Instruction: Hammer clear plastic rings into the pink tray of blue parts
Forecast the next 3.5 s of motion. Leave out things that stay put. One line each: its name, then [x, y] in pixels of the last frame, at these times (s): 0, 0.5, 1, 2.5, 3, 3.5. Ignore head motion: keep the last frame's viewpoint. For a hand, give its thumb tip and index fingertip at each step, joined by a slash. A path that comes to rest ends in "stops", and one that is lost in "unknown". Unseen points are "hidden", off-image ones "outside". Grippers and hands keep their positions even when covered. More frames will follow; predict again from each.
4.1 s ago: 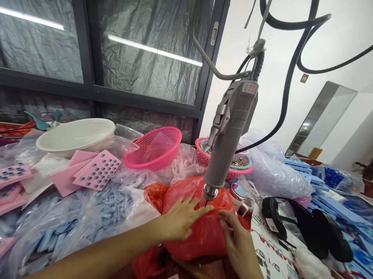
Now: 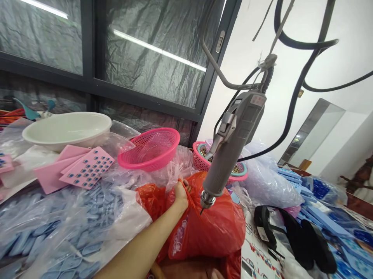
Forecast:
red plastic bag of clear rings: hidden [205, 214] [203, 218] [200, 230] [202, 230] [203, 226]

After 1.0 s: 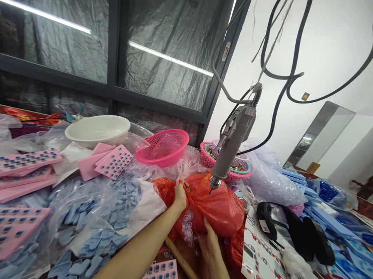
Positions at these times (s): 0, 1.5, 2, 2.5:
red plastic bag of clear rings: [210, 208] [208, 216] stops
left hand: [184, 176]/[187, 177] [201, 268]/[201, 260] [182, 203]/[184, 205] [191, 193]/[190, 189]
right hand: [205, 216]/[203, 215] [238, 250]/[239, 249] [212, 240]/[237, 237] [209, 228]/[230, 227]

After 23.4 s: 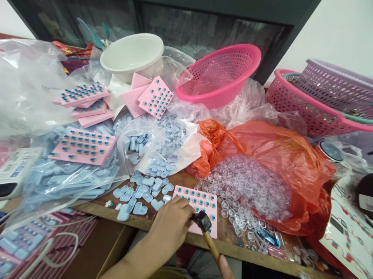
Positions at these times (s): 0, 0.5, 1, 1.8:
left hand: [185, 219]/[194, 221] [185, 216]/[193, 219] [187, 212]/[194, 216] [242, 254]/[241, 255]

